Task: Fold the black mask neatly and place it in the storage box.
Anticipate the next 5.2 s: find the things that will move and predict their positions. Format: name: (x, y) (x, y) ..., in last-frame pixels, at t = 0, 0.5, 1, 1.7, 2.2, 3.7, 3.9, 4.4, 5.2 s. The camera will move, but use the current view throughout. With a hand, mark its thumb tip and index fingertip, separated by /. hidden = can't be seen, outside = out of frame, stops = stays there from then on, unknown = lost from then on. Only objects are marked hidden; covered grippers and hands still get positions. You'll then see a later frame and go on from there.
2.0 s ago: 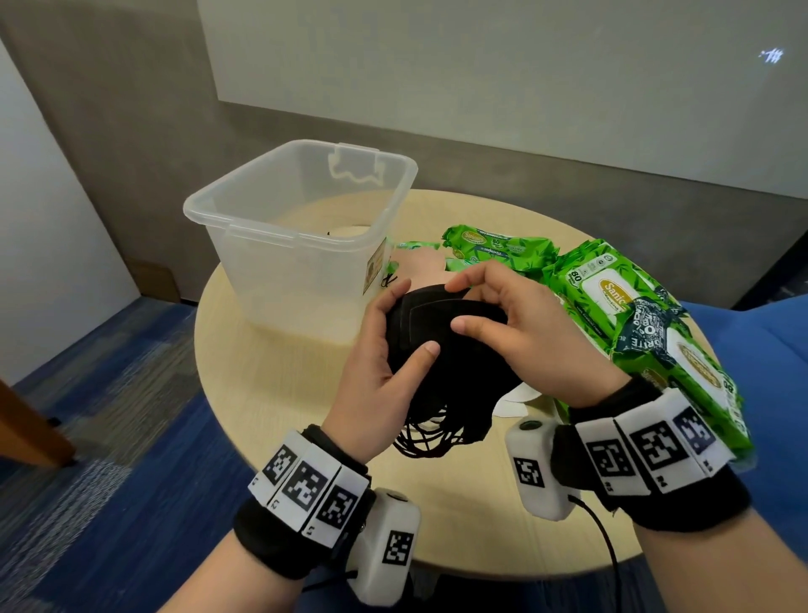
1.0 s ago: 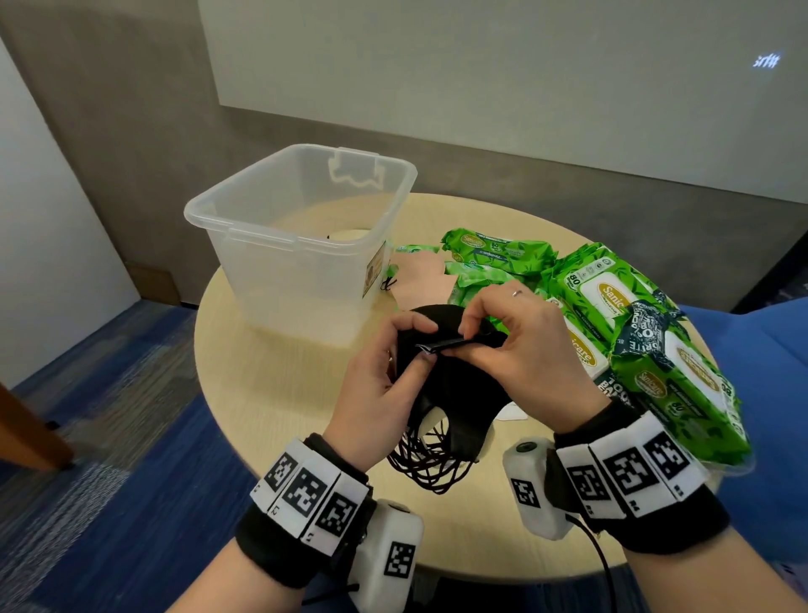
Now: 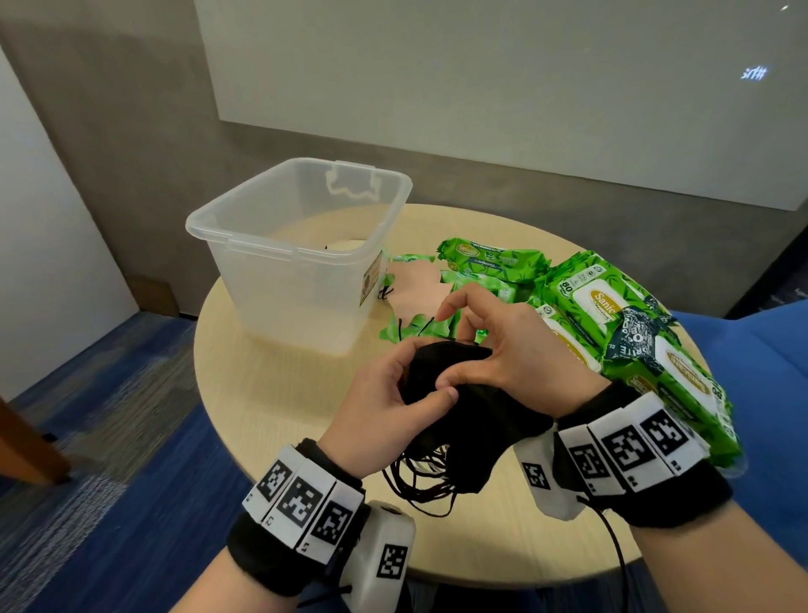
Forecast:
stack of black masks: (467, 415) (435, 370) (450, 399) (444, 400) (426, 387) (385, 360) (386, 370) (402, 333) (381, 343)
white masks: (501, 408) (501, 408) (501, 408) (501, 408) (501, 408) (463, 383) (426, 387) (432, 375) (433, 362)
left hand: (456, 388)/(459, 350) (407, 338)/(408, 299) (429, 360)/(440, 336) (435, 372)/(461, 362) (412, 364)/(421, 355) (381, 350)/(389, 335) (398, 339)/(428, 356) (433, 384)/(430, 342) (386, 362)/(416, 327)
right hand: (432, 376)/(439, 321) (450, 366)/(452, 330) (443, 357)/(450, 341) (453, 367)/(448, 363) (449, 383)/(447, 389) (467, 353)/(459, 376) (443, 359)/(413, 356) (448, 355)/(438, 353) (488, 366)/(478, 359)

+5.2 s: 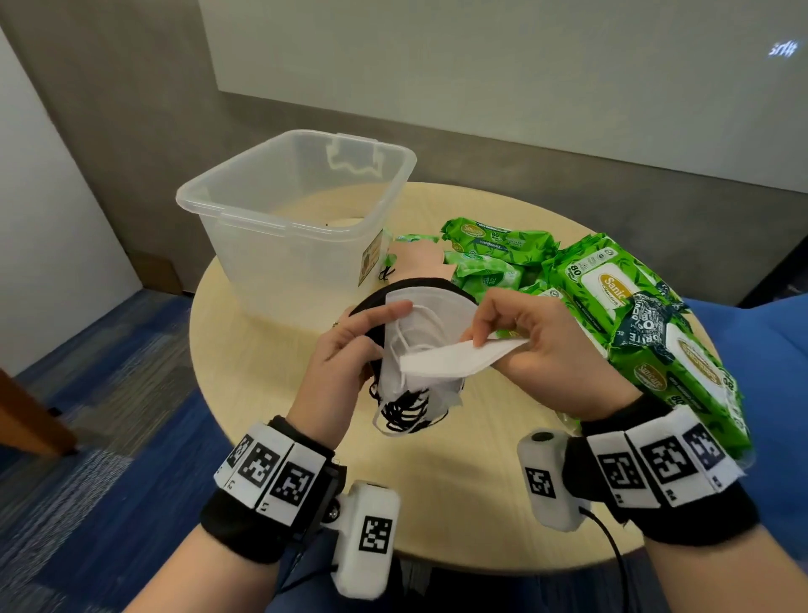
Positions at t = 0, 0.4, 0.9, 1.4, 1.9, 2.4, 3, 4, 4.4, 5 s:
stack of black masks: (376, 326) (366, 323) (380, 303) (381, 334) (381, 338) (384, 340) (385, 357) (390, 344) (393, 360) (405, 435)
white masks: (427, 348) (445, 360) (432, 353) (438, 365) (438, 365) (447, 369) (444, 360) (439, 382) stops
left hand: (380, 346)/(413, 310) (393, 337)/(400, 304) (406, 327)/(417, 307) (419, 348)/(411, 306) (421, 348)/(415, 313) (412, 342)/(401, 310) (396, 333)/(405, 313) (424, 344)/(414, 316) (415, 324)/(420, 324) (415, 347)/(430, 319)
right hand: (488, 352)/(478, 345) (481, 354)/(472, 362) (450, 324)/(456, 299) (435, 324)/(445, 287) (441, 338)/(451, 306) (468, 334)/(477, 304) (469, 322)/(475, 297) (418, 343)/(426, 307) (427, 354)/(452, 336) (412, 349)/(442, 289)

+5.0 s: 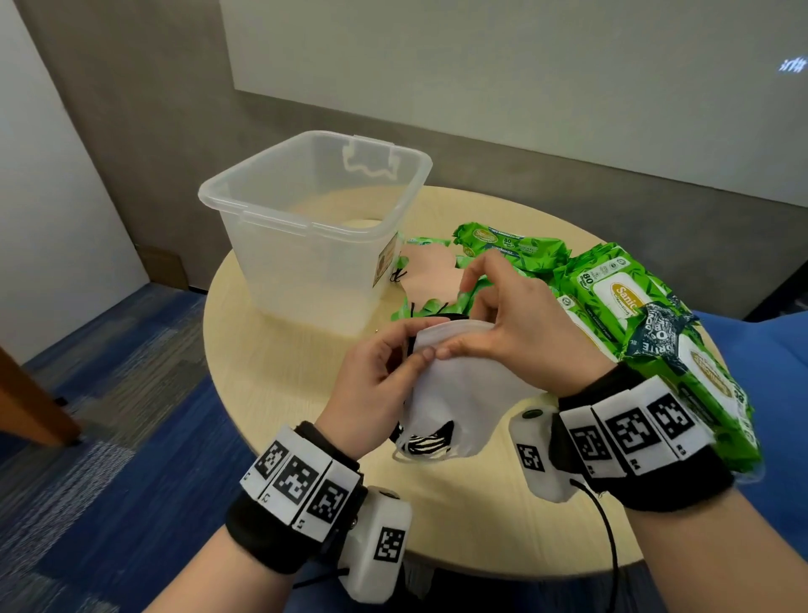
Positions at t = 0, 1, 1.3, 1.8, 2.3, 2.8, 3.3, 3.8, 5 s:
stack of black masks: (423, 436) (422, 417) (372, 399) (344, 378) (363, 380) (366, 394) (375, 384) (395, 375) (494, 259)
white masks: (457, 389) (439, 358) (399, 342) (361, 324) (370, 329) (370, 298) (359, 289) (371, 283) (460, 181)
pink mask: (431, 274) (431, 274) (431, 274) (427, 271) (413, 254) (397, 336) (397, 322) (416, 316) (504, 207)
left hand: (435, 348)/(450, 322) (430, 350)/(421, 318) (376, 335)/(393, 318) (337, 323)/(353, 307) (351, 296)/(373, 317) (371, 320)/(389, 320) (388, 320)/(386, 306) (393, 310)/(403, 296) (478, 225)/(493, 188)
right hand: (431, 351)/(462, 293) (460, 318)/(452, 304) (460, 287)/(460, 294) (434, 308)/(429, 287) (425, 272)/(418, 267) (407, 310)/(405, 274) (424, 286)/(433, 289) (444, 284)/(459, 283) (509, 269)/(509, 262)

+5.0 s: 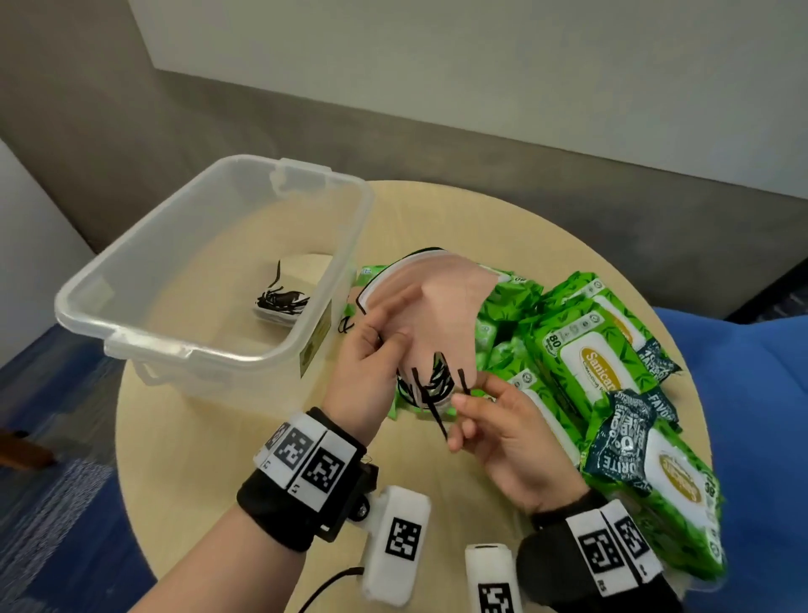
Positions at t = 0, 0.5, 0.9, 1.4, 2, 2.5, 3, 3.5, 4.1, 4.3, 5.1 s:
stack of black masks: (427, 383) (481, 342) (458, 340) (437, 340) (409, 309) (350, 274) (341, 266) (340, 240) (331, 249) (332, 246) (357, 245)
white masks: (385, 278) (430, 210) hidden hidden hidden hidden hidden hidden hidden hidden hidden
pink mask: (439, 316) (492, 246) (446, 234) (397, 255) (371, 236) (324, 220) (318, 214) (311, 196) (298, 208) (296, 205) (327, 199)
pink mask: hidden hidden hidden hidden hidden hidden (390, 284) (379, 260) (389, 295) (386, 298) (359, 146)
left hand: (411, 330)/(425, 291) (468, 274)/(475, 222) (425, 211)/(414, 168) (388, 225)/(392, 212) (369, 211)/(377, 203) (316, 201)/(321, 165) (302, 203)/(312, 157) (287, 184)/(308, 175) (268, 201)/(294, 187) (264, 195)/(292, 181) (328, 174)/(342, 185)
right hand: (444, 401)/(448, 380) (496, 280)/(473, 271) (456, 251)/(446, 240) (419, 243)/(440, 280) (374, 235)/(396, 233) (401, 304)/(403, 296) (379, 306)/(383, 296) (424, 233)/(426, 199) (397, 304)/(422, 289) (409, 290)/(402, 292) (390, 162)/(396, 168)

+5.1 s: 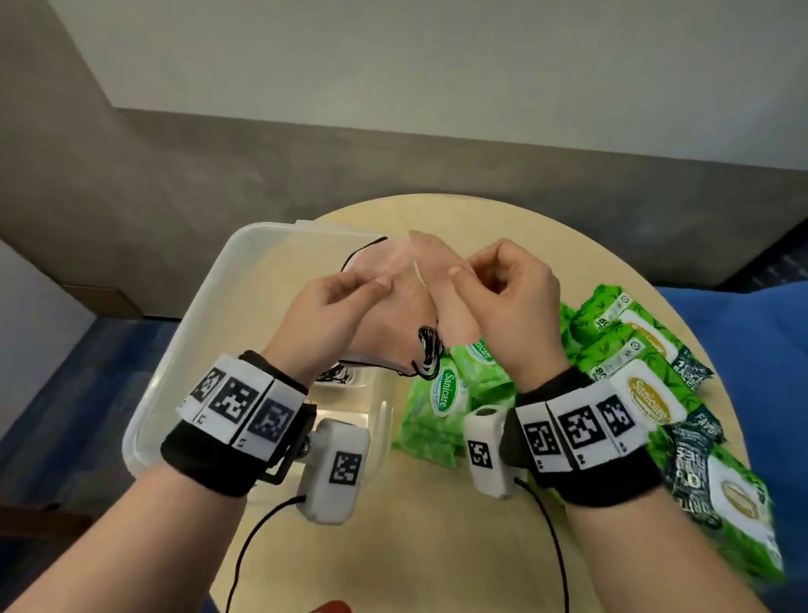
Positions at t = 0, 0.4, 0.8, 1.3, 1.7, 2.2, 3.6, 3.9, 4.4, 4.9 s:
stack of black masks: (427, 351) (437, 376) (449, 407) (432, 409) (419, 400) (423, 411) (409, 414) (409, 405) (407, 408) (370, 382)
pink mask: (389, 310) (390, 273) hidden hidden hidden hidden hidden hidden hidden hidden
pink mask: (444, 288) (395, 324) (383, 368) (370, 354) (364, 344) (367, 362) (362, 354) (361, 351) (351, 333) (355, 296)
left hand: (384, 280)/(400, 288) (390, 296)/(406, 326) (379, 316)/(408, 329) (371, 311)/(389, 323) (358, 305)/(358, 241) (354, 295)/(367, 248) (352, 282)/(364, 252) (353, 282)/(370, 252) (327, 268)/(327, 239) (337, 290)/(294, 230)
right hand: (451, 264)/(466, 280) (380, 323)/(370, 333) (386, 318)/(412, 307) (413, 285)/(426, 307) (388, 281)/(412, 295) (364, 308)/(386, 301) (385, 280)/(390, 286) (382, 291)/(386, 298) (382, 288)/(384, 285) (373, 278)/(377, 269)

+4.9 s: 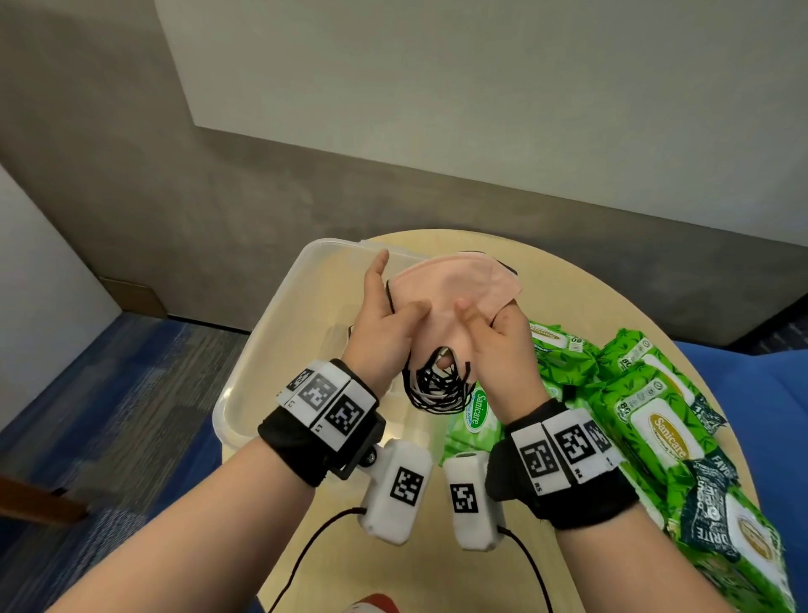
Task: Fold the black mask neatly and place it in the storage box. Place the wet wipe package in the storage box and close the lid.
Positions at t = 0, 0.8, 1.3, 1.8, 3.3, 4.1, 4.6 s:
pink mask: (448, 303) hidden hidden hidden (424, 345) stops
clear plastic storage box: (336, 356) (336, 356) (336, 356) (336, 356) hidden (414, 368) (414, 368)

